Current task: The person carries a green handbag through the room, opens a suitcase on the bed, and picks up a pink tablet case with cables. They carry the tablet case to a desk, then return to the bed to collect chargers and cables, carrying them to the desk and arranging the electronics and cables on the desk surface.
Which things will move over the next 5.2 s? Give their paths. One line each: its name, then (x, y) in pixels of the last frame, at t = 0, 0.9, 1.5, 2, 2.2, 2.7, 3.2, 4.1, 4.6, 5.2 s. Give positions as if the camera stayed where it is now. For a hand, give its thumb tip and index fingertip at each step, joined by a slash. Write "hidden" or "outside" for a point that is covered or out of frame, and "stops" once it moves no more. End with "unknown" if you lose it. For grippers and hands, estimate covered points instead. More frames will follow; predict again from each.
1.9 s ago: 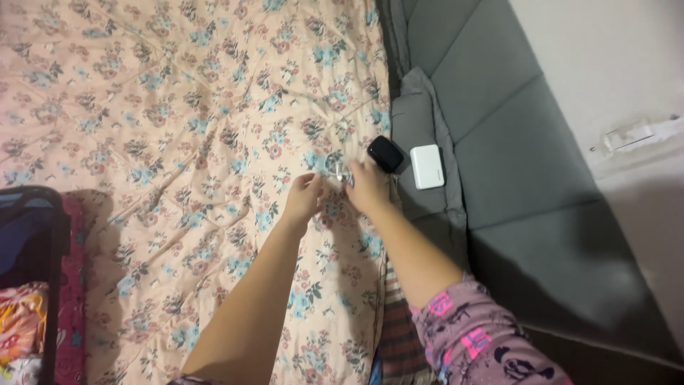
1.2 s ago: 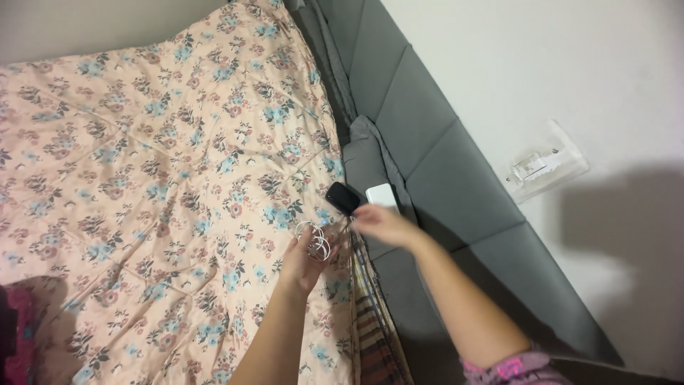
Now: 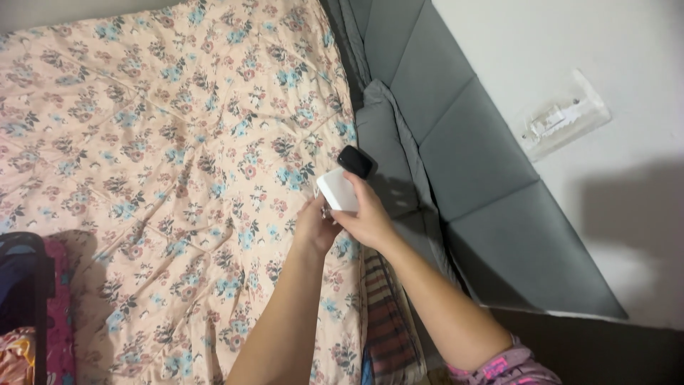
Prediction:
white power bank: (337, 190) (321, 215) (314, 202) (392, 217) (444, 231) (606, 384) outside outside outside outside
small black case: (356, 161) (351, 159) (353, 161) (444, 208) (517, 237) outside outside outside outside outside
tangled white earphones: (323, 210) (333, 237) (358, 239) (386, 241) (429, 256) (545, 374) outside outside hidden hidden
left hand: (323, 192)/(327, 186) (316, 209)/(315, 206) (308, 196)/(307, 190) (386, 213)/(389, 195) (432, 230)/(444, 207) outside/(598, 345) outside outside outside outside
right hand: (334, 212)/(346, 172) (341, 173)/(362, 138) (337, 170)/(361, 154) (419, 213)/(446, 189) (485, 241)/(509, 213) outside outside outside outside outside

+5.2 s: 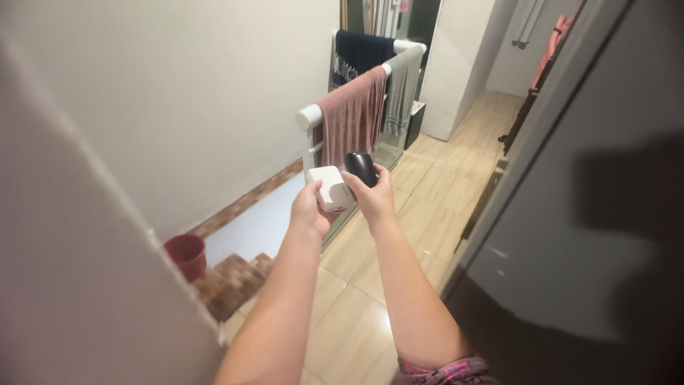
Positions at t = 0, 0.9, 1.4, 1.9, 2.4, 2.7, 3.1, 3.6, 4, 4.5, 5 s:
white power bank: (330, 188) (388, 124) (407, 116) (431, 108) (459, 83) (470, 71) (482, 65) (504, 46) (515, 43) (531, 33) (539, 24)
small black case: (361, 169) (417, 111) (430, 106) (453, 90) (482, 71) (488, 61) (499, 57) (523, 36) (533, 34) (549, 26) (556, 15)
tangled white earphones: hidden hidden hidden hidden hidden hidden (479, 74) (500, 55) (511, 52) (526, 40) (535, 31)
left hand: (318, 182)/(326, 176) (380, 119)/(390, 116) (400, 112)/(410, 113) (424, 99)/(434, 102) (453, 77)/(460, 79) (466, 63)/(472, 66) (478, 59)/(486, 60) (499, 42)/(504, 44) (511, 39)/(515, 40) (528, 28)/(532, 30) (535, 20)/(539, 22)
right hand: (344, 173)/(367, 163) (401, 108)/(424, 111) (416, 104)/(438, 107) (442, 89)/(460, 91) (472, 71)/(488, 72) (479, 59)/(493, 62) (490, 55)/(504, 59) (515, 35)/(526, 38) (526, 33)/(535, 36) (543, 24)/(552, 27) (550, 15)/(557, 16)

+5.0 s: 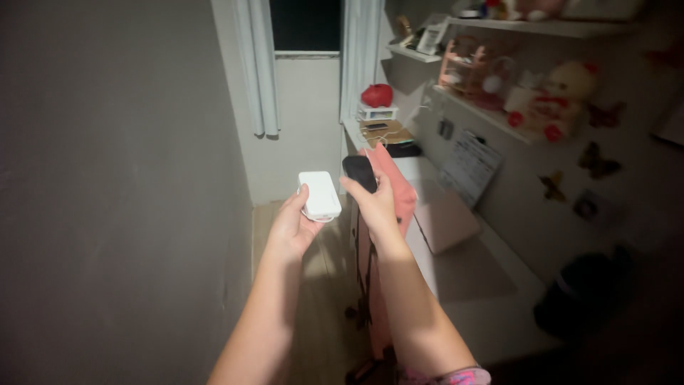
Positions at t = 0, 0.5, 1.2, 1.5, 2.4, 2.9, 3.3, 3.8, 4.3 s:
white power bank: (320, 195) (303, 163) (323, 130) (337, 115) (376, 128) (385, 161) (392, 189) (392, 185) (396, 185)
small black case: (360, 173) (327, 121) (334, 91) (347, 77) (383, 114) (394, 161) (400, 188) (401, 183) (409, 207)
tangled white earphones: (318, 218) (318, 173) (318, 139) (334, 137) (379, 130) (386, 171) (387, 190) (390, 191) (389, 183)
left hand: (302, 187)/(312, 184) (291, 157)/(301, 158) (318, 126)/(327, 128) (333, 111)/(342, 114) (385, 130)/(393, 136) (391, 172)/(394, 177) (391, 194)/(392, 198) (392, 195)/(395, 195) (389, 189)/(398, 183)
right hand: (345, 181)/(360, 169) (319, 133)/(336, 128) (341, 113)/(358, 115) (358, 97)/(373, 99) (397, 128)/(397, 133) (399, 167)/(401, 174) (404, 192)/(402, 203) (400, 185)/(404, 199) (405, 208)/(418, 222)

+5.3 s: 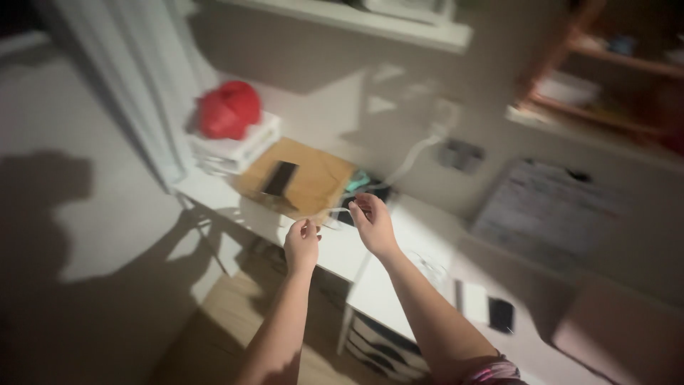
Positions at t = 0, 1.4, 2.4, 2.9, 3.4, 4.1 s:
clear plastic drawer of cables: (219, 163) (222, 167) (229, 178) (212, 194) (209, 193) (186, 181)
left hand: (312, 220)/(312, 220) (217, 171)/(222, 178) (226, 187)/(231, 188) (201, 218)/(200, 217) (192, 222)/(176, 207) (272, 212)/(268, 193)
right hand: (352, 204)/(357, 195) (239, 173)/(246, 154) (261, 180)/(251, 160) (261, 183)/(253, 163) (254, 190)/(255, 167) (320, 244)/(331, 233)

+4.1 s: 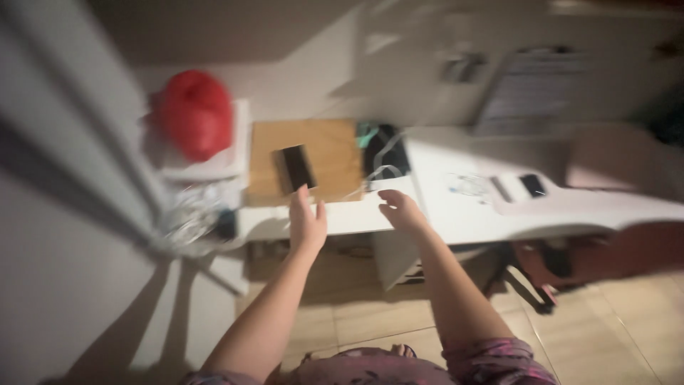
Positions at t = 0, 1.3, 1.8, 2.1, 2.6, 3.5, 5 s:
small black case: (533, 185) (533, 185) (520, 188) (530, 186) (511, 166) (265, 232) (171, 204)
left hand: (320, 202)/(305, 186) (485, 230)/(479, 202) (487, 235)/(476, 206) (482, 225)/(466, 200) (467, 166)/(467, 171) (243, 229)/(240, 220) (204, 254)/(194, 246)
right hand: (381, 206)/(381, 192) (533, 202)/(536, 197) (505, 201)/(521, 201) (513, 199)/(531, 198) (502, 176)/(507, 169) (276, 234)/(274, 208) (184, 211)/(184, 194)

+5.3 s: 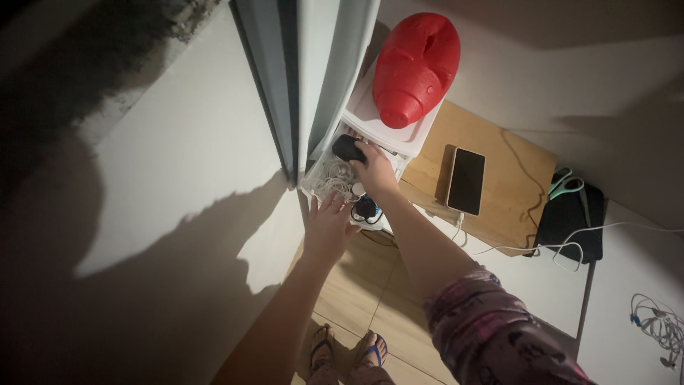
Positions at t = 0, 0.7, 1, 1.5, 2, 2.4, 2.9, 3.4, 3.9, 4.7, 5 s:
left hand: (356, 227)/(350, 204) (357, 220)/(354, 200) (369, 211)/(366, 196) (461, 213)/(452, 196) (621, 294)/(607, 271) outside outside (610, 378)/(624, 355) (636, 360)/(615, 333) outside outside
right hand: (354, 163)/(359, 143) (360, 164)/(367, 137) (385, 172)/(386, 158) (526, 231)/(535, 213) outside outside outside outside outside outside outside

